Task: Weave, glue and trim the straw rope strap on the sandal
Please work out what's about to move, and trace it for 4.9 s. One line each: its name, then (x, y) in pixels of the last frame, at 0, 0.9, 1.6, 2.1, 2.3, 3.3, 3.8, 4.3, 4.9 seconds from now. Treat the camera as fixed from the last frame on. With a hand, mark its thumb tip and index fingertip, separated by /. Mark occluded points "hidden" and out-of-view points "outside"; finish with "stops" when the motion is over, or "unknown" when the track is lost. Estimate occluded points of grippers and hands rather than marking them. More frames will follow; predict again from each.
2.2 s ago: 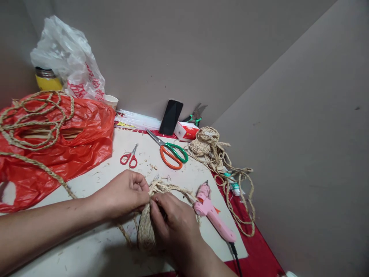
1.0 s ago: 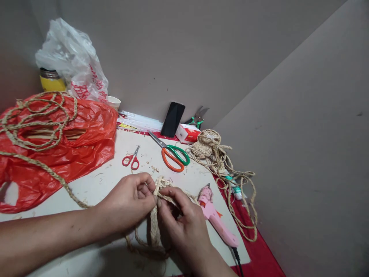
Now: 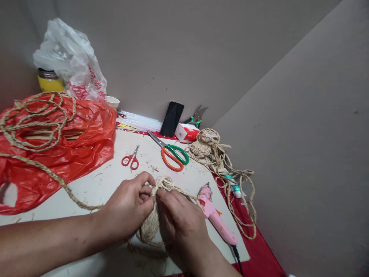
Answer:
woven straw sandal: (151, 219) (148, 223) (156, 223) (154, 226) (155, 229) (156, 232) (155, 230) (159, 222) (166, 205)
long braided straw rope: (131, 246) (131, 249) (130, 257) (134, 259) (139, 261) (98, 212) (95, 212) (132, 255) (132, 255)
left hand: (154, 199)/(157, 191) (153, 200)/(161, 194) (160, 208)/(166, 203) (166, 208)/(168, 206) (166, 210)/(166, 211) (163, 211)/(162, 221) (166, 208)/(160, 221) (153, 209)/(162, 192) (154, 205)/(159, 203)
right hand: (163, 202)/(154, 195) (161, 199)/(156, 197) (186, 207)/(177, 192) (175, 204)/(164, 198) (177, 210)/(165, 201) (177, 210)/(166, 201) (173, 206)/(165, 197) (179, 202)/(170, 192) (181, 228)/(180, 217)

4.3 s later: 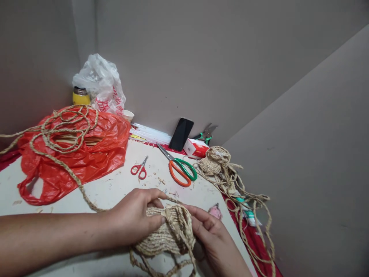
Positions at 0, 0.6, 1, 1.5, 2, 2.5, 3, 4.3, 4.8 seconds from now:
woven straw sandal: (164, 233) (172, 217) (166, 221) (165, 233) (166, 230) (168, 228) (168, 228) (171, 238) (173, 238)
long braided straw rope: (135, 262) (136, 261) (113, 215) (113, 212) (115, 212) (117, 213) (118, 212) (116, 214) (116, 214)
left hand: (159, 219)/(169, 204) (161, 215)/(165, 213) (163, 222)/(166, 224) (167, 219)/(169, 217) (168, 221)/(168, 222) (170, 224)/(168, 229) (168, 226)/(168, 233) (174, 224)/(185, 223) (174, 226)/(187, 220)
right hand: (186, 215)/(176, 205) (187, 242)/(186, 230) (176, 229)/(171, 221) (190, 229)/(182, 227) (180, 227)/(171, 222) (178, 225)/(174, 230) (179, 225)/(174, 222) (184, 226)/(176, 214) (184, 219)/(178, 211)

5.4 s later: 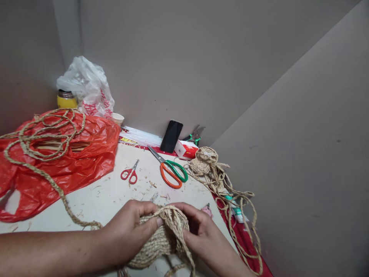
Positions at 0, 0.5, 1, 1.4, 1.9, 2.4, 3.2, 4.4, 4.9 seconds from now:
woven straw sandal: (160, 239) (150, 223) (141, 210) (141, 214) (143, 206) (150, 212) (152, 218) (148, 216) (148, 217)
long braided straw rope: (98, 225) (103, 248) (109, 275) outside outside outside outside outside outside
right hand: (167, 231)/(163, 213) (189, 212)/(184, 205) (156, 198)/(152, 198) (151, 192)/(151, 197) (162, 183)/(160, 177) (175, 230)/(175, 236) (170, 241)/(169, 240) (171, 226)/(169, 230) (170, 227)/(174, 232)

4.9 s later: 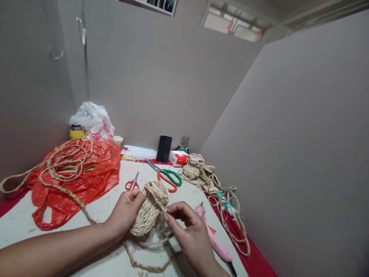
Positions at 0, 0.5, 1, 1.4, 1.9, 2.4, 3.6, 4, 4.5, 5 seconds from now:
woven straw sandal: (149, 209) (150, 208) (152, 209) (158, 221) (161, 215) (157, 195) (151, 215) stops
long braided straw rope: (137, 265) (137, 265) (137, 266) (138, 264) (139, 261) (141, 259) (141, 255) (141, 253) (141, 250) (140, 253)
left hand: (151, 191)/(153, 200) (150, 191)/(154, 198) (152, 196)/(152, 208) (156, 216)/(165, 215) (156, 215)/(159, 205) (146, 202)/(155, 194) (161, 202)/(164, 203) (160, 207)/(164, 206) (162, 209)/(165, 209) (163, 209)/(163, 207)
right hand: (165, 214)/(169, 217) (162, 213)/(167, 209) (175, 204)/(173, 191) (170, 211)/(160, 206) (174, 207)/(163, 206) (182, 212)/(174, 220) (165, 207)/(162, 221) (165, 212)/(161, 227) (166, 214)/(163, 235) (165, 213)/(165, 234)

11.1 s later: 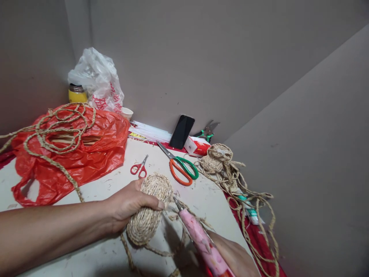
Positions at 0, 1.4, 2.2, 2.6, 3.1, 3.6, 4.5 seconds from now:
woven straw sandal: (148, 209) (148, 204) (150, 211) (152, 225) (167, 219) (168, 224) (166, 226)
pink hot glue gun: (201, 240) hidden (242, 246) stops
long braided straw rope: (130, 260) (130, 261) (115, 261) (46, 207) (115, 257) (123, 259) (128, 260)
left hand: (163, 211)/(168, 194) (163, 204)/(168, 191) (165, 212)/(173, 194) (168, 232)/(188, 204) (163, 209)/(172, 193) (173, 205)/(161, 200) (168, 211)/(162, 208)

